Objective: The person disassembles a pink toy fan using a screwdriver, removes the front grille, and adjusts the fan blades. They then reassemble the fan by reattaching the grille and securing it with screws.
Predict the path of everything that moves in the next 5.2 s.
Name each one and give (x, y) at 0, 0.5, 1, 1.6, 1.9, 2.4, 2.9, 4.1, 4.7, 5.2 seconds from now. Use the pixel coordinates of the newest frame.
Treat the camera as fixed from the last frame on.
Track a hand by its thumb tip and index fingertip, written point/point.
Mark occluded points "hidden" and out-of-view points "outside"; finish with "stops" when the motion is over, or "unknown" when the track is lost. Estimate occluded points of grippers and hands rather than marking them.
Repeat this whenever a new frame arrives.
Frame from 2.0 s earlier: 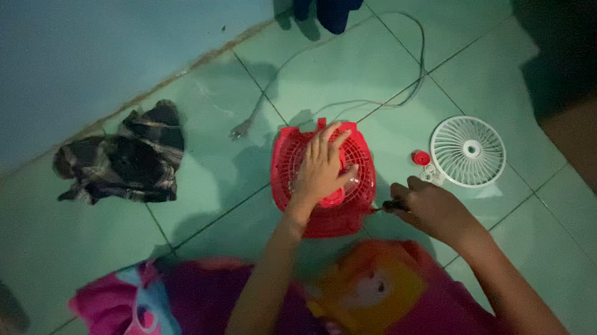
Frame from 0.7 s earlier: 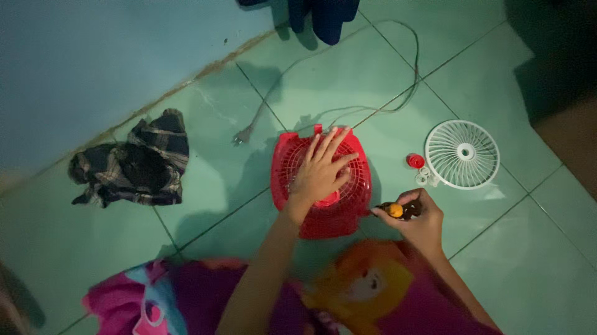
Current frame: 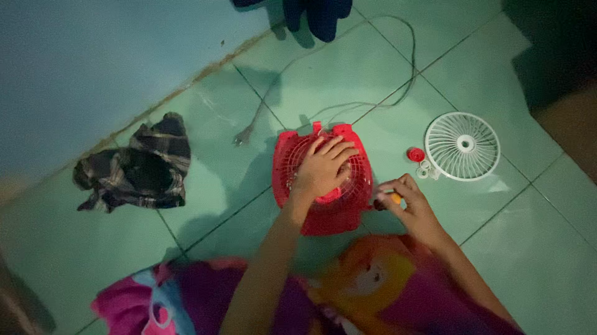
black and orange screwdriver: (386, 202) (397, 197) (398, 197) (399, 201) (398, 201) (399, 196) (394, 200) (397, 201) (395, 207) (399, 202)
left hand: (349, 168)/(356, 148) (356, 168)/(363, 149) (357, 169)/(361, 147) (358, 164)/(358, 141) (356, 165)/(360, 147) (360, 167)/(361, 143) (358, 168)/(361, 147) (357, 168)/(360, 146) (354, 168)/(357, 150) (358, 169)/(365, 138)
right hand: (383, 200)/(382, 194) (402, 196)/(405, 180) (398, 196)/(405, 185) (399, 204)/(407, 192) (401, 192)/(407, 188) (393, 199)/(408, 185) (398, 209)/(405, 201) (394, 208)/(415, 200) (403, 204)/(404, 195) (397, 202)/(414, 193)

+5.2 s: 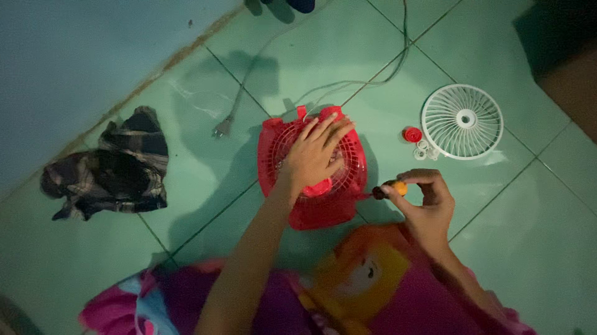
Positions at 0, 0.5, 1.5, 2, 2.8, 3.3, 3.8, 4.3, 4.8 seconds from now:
left hand: (344, 158)/(349, 124) (338, 157)/(349, 125) (341, 158)/(347, 135) (340, 160)/(346, 135) (341, 155)/(346, 135) (340, 161)/(359, 131) stops
right hand: (386, 192)/(403, 180) (396, 189)/(380, 189) (378, 193)/(380, 182) (404, 184)/(387, 179) (372, 190)/(376, 186) (402, 187)/(388, 180) (385, 188)/(389, 170) (382, 192)/(387, 186) (398, 188)/(393, 173)

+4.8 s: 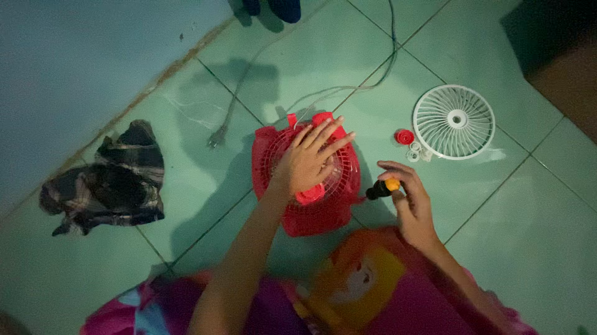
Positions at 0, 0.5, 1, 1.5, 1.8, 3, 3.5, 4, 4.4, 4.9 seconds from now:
left hand: (332, 160)/(351, 135) (331, 162)/(348, 134) (335, 163)/(343, 136) (332, 164)/(342, 146) (334, 165)/(347, 138) (343, 158)/(337, 133) (347, 163)/(350, 137) (348, 163)/(355, 138) (345, 166)/(342, 147) (344, 164)/(352, 139)
right hand: (391, 191)/(385, 177) (371, 201)/(371, 190) (378, 196)/(375, 193) (372, 201)/(375, 185) (388, 192)/(383, 186) (385, 195)/(382, 173) (393, 201)/(385, 189) (370, 204)/(385, 187) (371, 202)/(376, 185) (394, 196)/(384, 188)

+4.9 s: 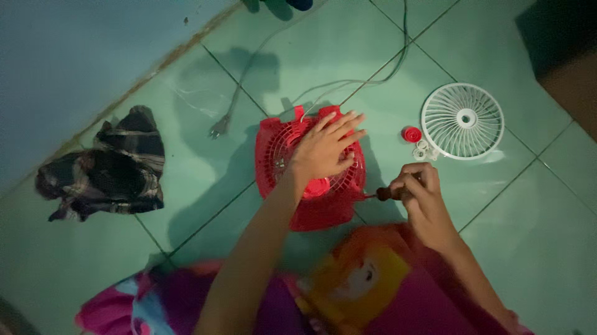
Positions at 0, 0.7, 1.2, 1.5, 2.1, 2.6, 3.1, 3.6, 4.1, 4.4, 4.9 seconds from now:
black and orange screwdriver: (387, 194) (390, 195) (388, 192) (388, 193) (388, 197) (392, 193) (393, 195) (392, 193) (388, 196) (392, 200) (403, 202)
left hand: (352, 157)/(362, 131) (352, 160)/(350, 141) (352, 160)/(350, 140) (351, 161)/(351, 141) (352, 159)/(351, 139) (350, 158)/(350, 141) (348, 152)/(348, 137) (316, 168)/(303, 134) (337, 186)/(315, 155) (320, 176)/(316, 153) (330, 177)/(322, 152)
right hand: (404, 192)/(394, 184) (384, 202)/(396, 181) (391, 194)/(401, 181) (390, 205)/(391, 185) (383, 205)/(390, 184) (390, 204)/(398, 181) (384, 203)/(398, 183) (390, 205)/(396, 182) (383, 200)/(397, 186) (394, 211)/(407, 194) (402, 198)/(411, 188)

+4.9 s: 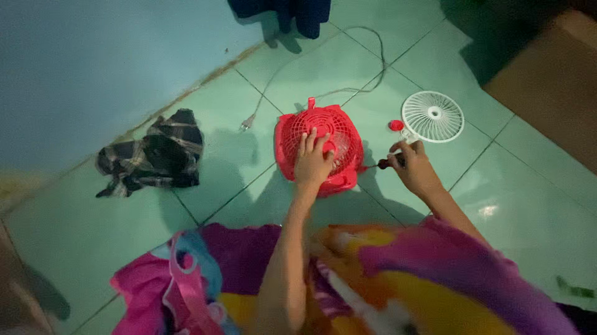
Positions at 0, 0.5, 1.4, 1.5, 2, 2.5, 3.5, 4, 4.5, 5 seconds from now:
black and orange screwdriver: (388, 163) (379, 161) (382, 162) (380, 162) (375, 155) (374, 152) (373, 147) (370, 155) (372, 147) (373, 150)
right hand: (387, 160)/(393, 152) (382, 149)/(392, 157) (385, 165)/(391, 152) (382, 161)/(388, 154) (371, 160)/(393, 151) (377, 157)/(379, 143) (369, 145)/(381, 140) (375, 145)/(370, 149) (387, 139)/(381, 137) (366, 151)/(376, 141)

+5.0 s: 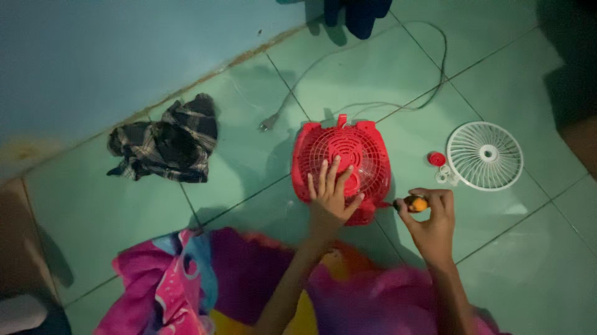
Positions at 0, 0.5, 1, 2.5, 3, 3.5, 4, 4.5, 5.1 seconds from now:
black and orange screwdriver: (407, 204) (415, 208) (411, 205) (421, 206) (411, 204) (410, 205) (410, 198) (411, 199) (411, 204)
right hand: (398, 203)/(412, 193) (414, 205)/(426, 206) (409, 199)/(424, 189) (423, 207)/(435, 199) (404, 206)/(416, 194) (405, 213)/(415, 194) (403, 194)/(421, 186) (417, 201)/(418, 186) (404, 203)/(423, 192)

